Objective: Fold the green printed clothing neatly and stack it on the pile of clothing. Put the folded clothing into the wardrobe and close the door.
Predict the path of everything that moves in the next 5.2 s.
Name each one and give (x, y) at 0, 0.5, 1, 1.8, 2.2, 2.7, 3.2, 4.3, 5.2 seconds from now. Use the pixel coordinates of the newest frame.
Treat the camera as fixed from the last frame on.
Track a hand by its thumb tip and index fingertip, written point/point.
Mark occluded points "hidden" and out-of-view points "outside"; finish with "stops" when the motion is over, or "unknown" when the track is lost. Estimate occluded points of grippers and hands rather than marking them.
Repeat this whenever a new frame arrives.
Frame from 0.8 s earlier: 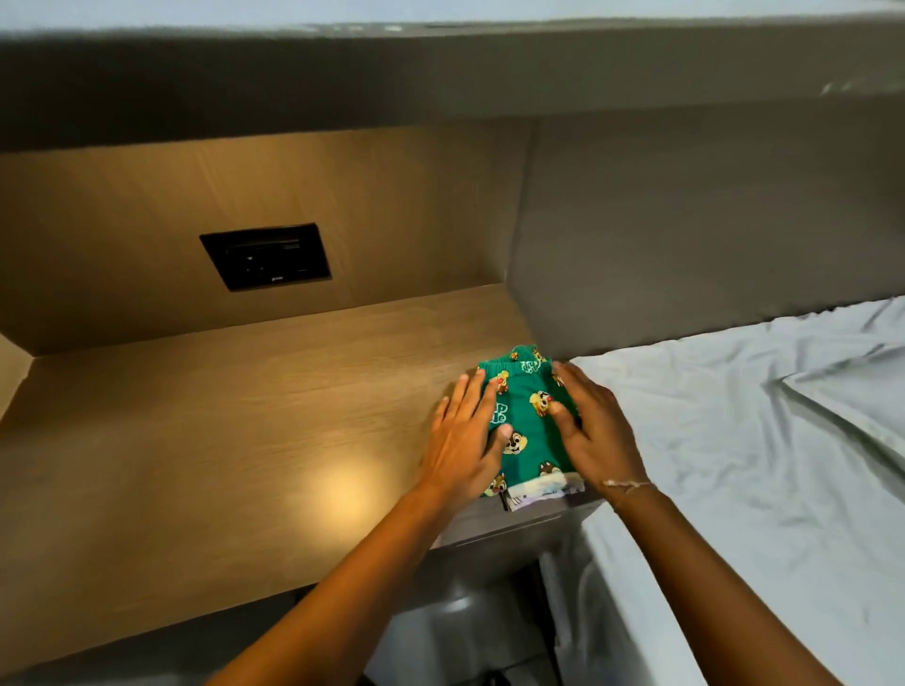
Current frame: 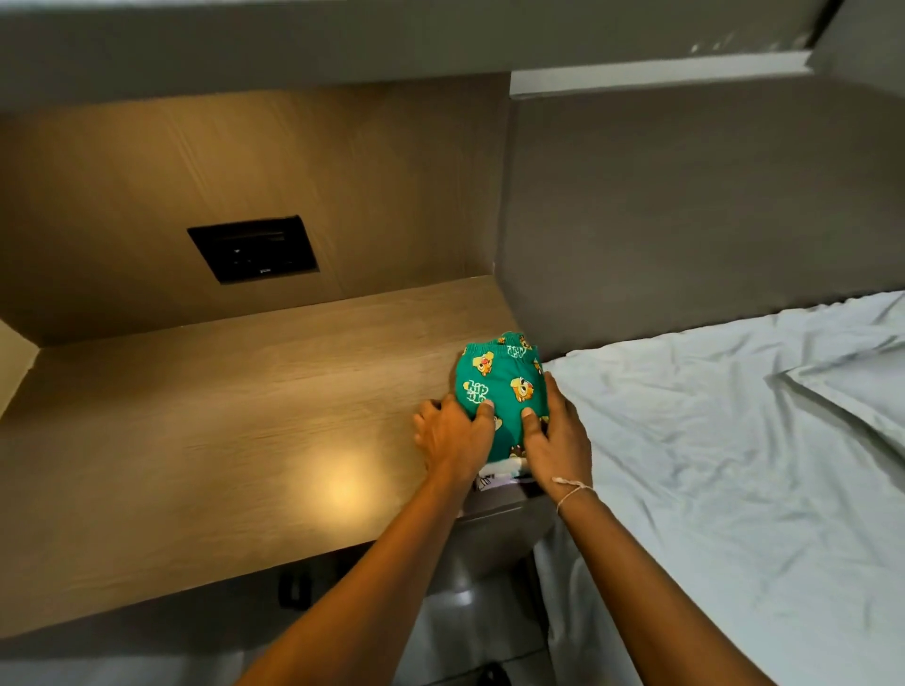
folded clothes stack with green printed top: (501, 407) (441, 416) (318, 414) (242, 470) (206, 526) hidden outside outside hidden
left hand: (485, 400)/(459, 401) (429, 412)/(427, 374) (287, 421)/(287, 380) (231, 466)/(223, 424) (197, 509)/(172, 452) unknown
right hand: (526, 406)/(547, 374) (459, 412)/(480, 373) (372, 386)/(326, 412) (261, 462)/(245, 410) (247, 515)/(235, 444) unknown

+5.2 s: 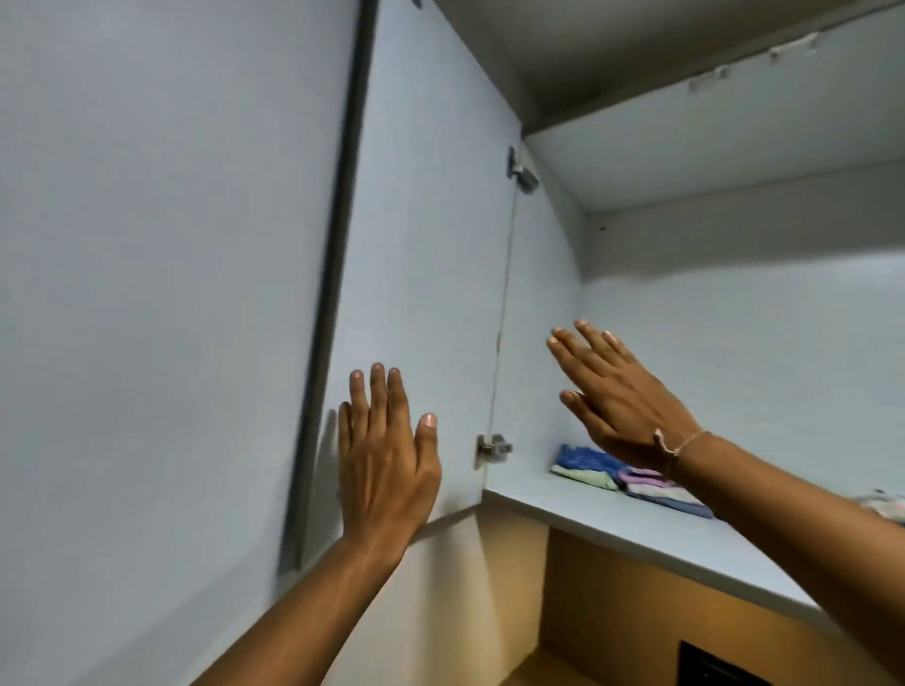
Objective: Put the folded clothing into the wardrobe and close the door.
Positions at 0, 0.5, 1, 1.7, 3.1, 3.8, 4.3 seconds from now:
left wooden wardrobe door: (417, 283) (407, 298) (473, 302) (588, 331) (576, 320) stops
left hand: (425, 416)/(392, 366) (336, 369)/(312, 332) (447, 404)/(433, 345) (676, 444)/(664, 398) unknown
right hand: (565, 390)/(556, 339) (352, 301)/(329, 254) (472, 315)/(436, 269) (725, 385)/(710, 327) unknown

